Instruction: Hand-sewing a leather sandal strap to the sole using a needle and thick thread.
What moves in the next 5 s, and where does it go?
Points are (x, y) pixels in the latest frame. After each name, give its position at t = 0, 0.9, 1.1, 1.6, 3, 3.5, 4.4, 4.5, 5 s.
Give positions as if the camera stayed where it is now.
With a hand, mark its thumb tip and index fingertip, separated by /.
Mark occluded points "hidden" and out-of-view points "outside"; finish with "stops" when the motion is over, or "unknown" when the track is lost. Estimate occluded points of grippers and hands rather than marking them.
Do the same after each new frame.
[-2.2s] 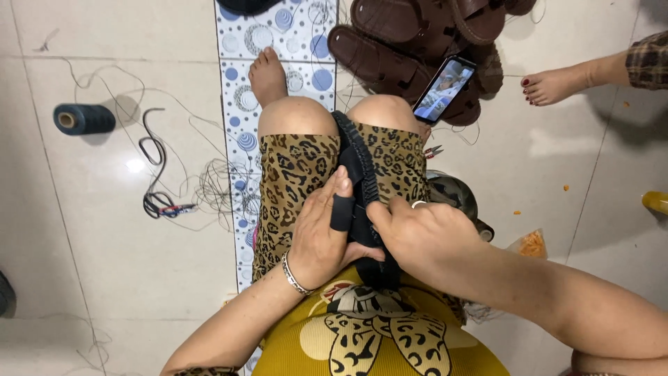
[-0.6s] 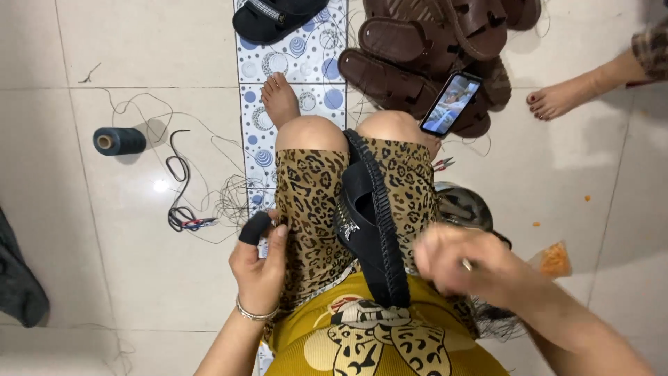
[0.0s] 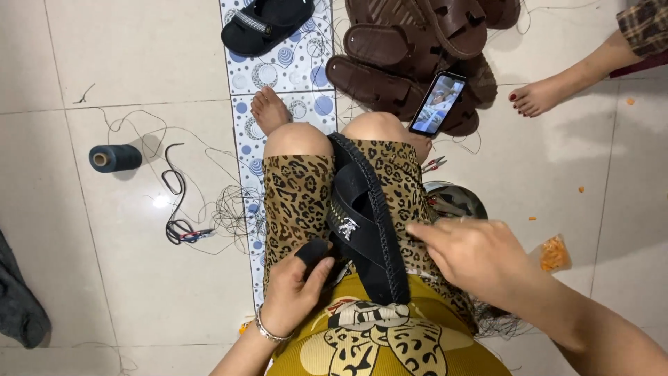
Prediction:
wooden-handled sewing awl: hidden hidden hidden (403, 232) hidden (503, 221) (661, 173) (613, 186) (427, 234)
left hand: (330, 264)/(331, 254) (159, 200)/(185, 201) (183, 197)/(202, 208) (352, 264)/(314, 188) (332, 284)/(334, 278) (338, 254)/(332, 252) (186, 246)/(186, 243) (276, 258)/(276, 243) (347, 265)/(328, 262)
right hand: (425, 246)/(408, 232) (403, 246)/(397, 253) (417, 185)/(415, 224) (427, 239)/(391, 216) (380, 232)/(380, 220) (496, 221)/(492, 207) (662, 110)/(642, 120) (663, 128)/(656, 123) (401, 243)/(391, 242)

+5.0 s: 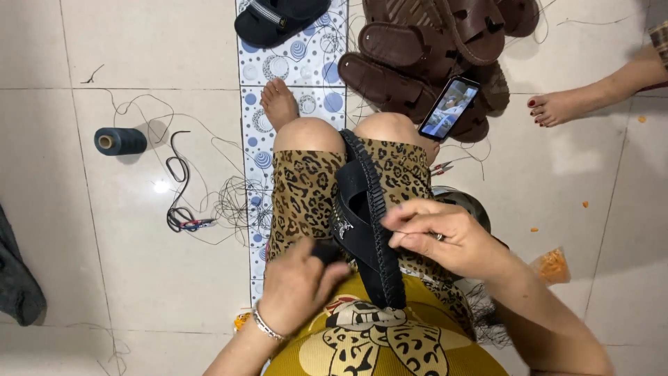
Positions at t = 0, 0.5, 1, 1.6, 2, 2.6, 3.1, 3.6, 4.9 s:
wooden-handled sewing awl: (430, 236) (515, 176) (406, 226) hidden hidden hidden hidden (654, 210) (451, 197)
left hand: (348, 264)/(330, 260) (253, 263)/(266, 244) (379, 271)/(363, 195) (362, 251)/(336, 217) (354, 272)/(354, 265) (348, 252)/(346, 254) (314, 257)/(315, 238) (231, 236)/(237, 238) (138, 201)/(128, 209)
right hand: (404, 245)/(393, 243) (503, 162)/(508, 131) (428, 238)/(397, 221) (384, 228)/(394, 220) (384, 225)/(392, 220) (505, 255)/(468, 217) (421, 229)/(404, 207) outside (447, 213)/(425, 176)

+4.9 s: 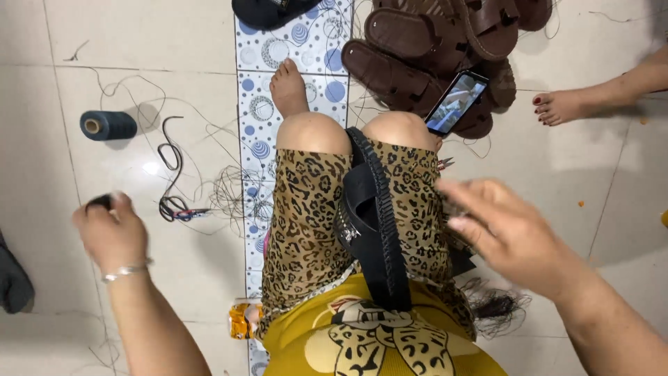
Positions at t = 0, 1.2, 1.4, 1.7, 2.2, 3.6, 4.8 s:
black cross-strap sandal: (374, 219) (381, 223) (385, 228) (382, 231) (384, 228) (378, 225) (375, 228)
wooden-handled sewing awl: (459, 212) (403, 230) (402, 232) (399, 236) (414, 235) (441, 245) hidden
thick dark sewing thread: hidden hidden hidden hidden (381, 229) (439, 226) hidden
left hand: (127, 199)/(116, 207) (370, 250)/(360, 249) (377, 254)/(370, 256) (379, 268)/(368, 268) (378, 230)/(368, 239) (397, 245)/(418, 217) (267, 220)/(292, 226)
right hand: (454, 227)/(433, 188) (405, 235)/(406, 215) (414, 246)/(402, 219) (405, 240)/(402, 220) (407, 243)/(408, 218) (428, 247)/(420, 249) (527, 202)/(534, 173)

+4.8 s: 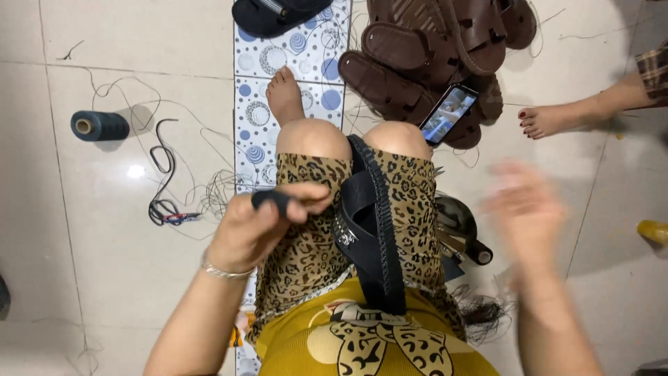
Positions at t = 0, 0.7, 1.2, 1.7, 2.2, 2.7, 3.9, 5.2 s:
black cross-strap sandal: (371, 223) (371, 223) (371, 223) (370, 219) (381, 229) (384, 241) (385, 240) (378, 230)
wooden-handled sewing awl: hidden hidden (411, 229) (411, 231) (410, 233) (419, 238) (446, 261) hidden
thick dark sewing thread: hidden hidden hidden hidden hidden (387, 239) (415, 259) (459, 221)
left hand: (267, 211)/(291, 218) (373, 229)/(359, 202) (244, 219)/(227, 201) (369, 273)/(383, 242) (373, 250)/(363, 255) (379, 241)/(377, 240) (366, 224)/(366, 210) (203, 106)/(231, 126)
right hand: (514, 204)/(520, 176) (442, 217)/(429, 233) (431, 244)/(403, 224) (449, 244)/(404, 212) (411, 238)/(410, 212) (419, 240)/(416, 214) (420, 261)/(418, 271) (445, 227)/(429, 254)

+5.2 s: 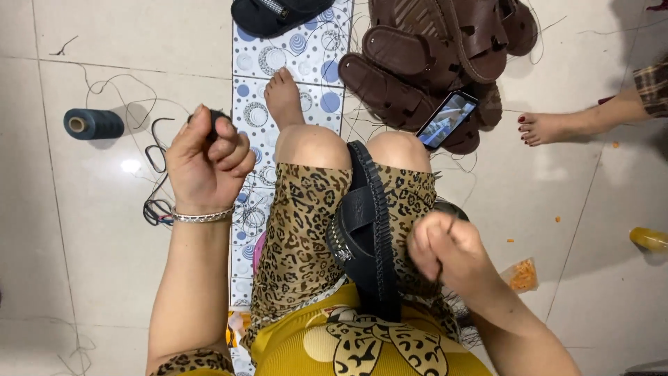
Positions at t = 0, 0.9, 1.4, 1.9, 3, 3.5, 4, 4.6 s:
black cross-strap sandal: (366, 230) (366, 230) (366, 230) (366, 230) (380, 232) (376, 229) (380, 230) (381, 234)
wooden-handled sewing awl: hidden hidden hidden hidden (399, 234) (404, 227) (415, 239) (429, 255)
thick dark sewing thread: (451, 221) (420, 178) (405, 155) hidden hidden (378, 228) (393, 236) (411, 245)
left hand: (192, 109)/(221, 129) (198, 118)/(221, 133) (289, 157)/(301, 157) (148, 205)/(132, 214) (386, 244)/(368, 254) (373, 235)/(374, 232) (379, 241)/(394, 212) (381, 243)/(397, 209)
right hand: (438, 227)/(423, 254) (407, 274)/(401, 271) (457, 206)/(436, 235) (444, 247)/(419, 216) (403, 234)/(401, 225) (405, 229)/(400, 211) (408, 242)/(401, 220) (426, 250)/(425, 265)

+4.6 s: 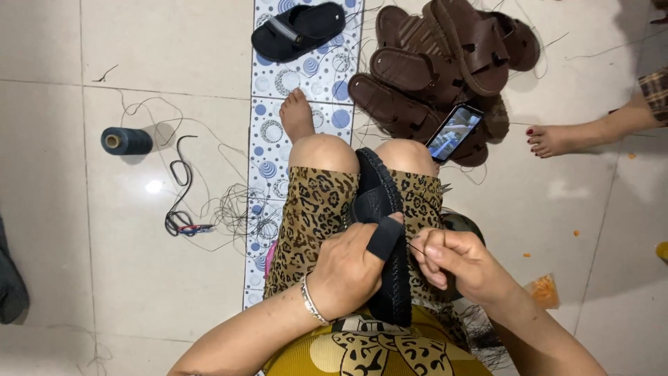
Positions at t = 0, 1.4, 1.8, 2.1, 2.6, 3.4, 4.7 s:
wooden-handled sewing awl: (432, 257) hidden (443, 211) (451, 239) (414, 229) (405, 226) (460, 223)
thick dark sewing thread: (413, 245) hidden (415, 204) (402, 244) hidden hidden (421, 212)
left hand: (383, 242)/(398, 207) (286, 208)/(311, 211) (234, 132)/(254, 155) (362, 269)/(335, 268) (273, 193)/(249, 165) (391, 243)/(366, 243) (380, 247)/(369, 201)
right hand: (429, 252)/(428, 267) (471, 220)/(465, 189) (435, 204)/(428, 236) (419, 241)/(411, 233) (436, 246)/(406, 225) (406, 231)/(411, 222) (444, 236)/(432, 210)

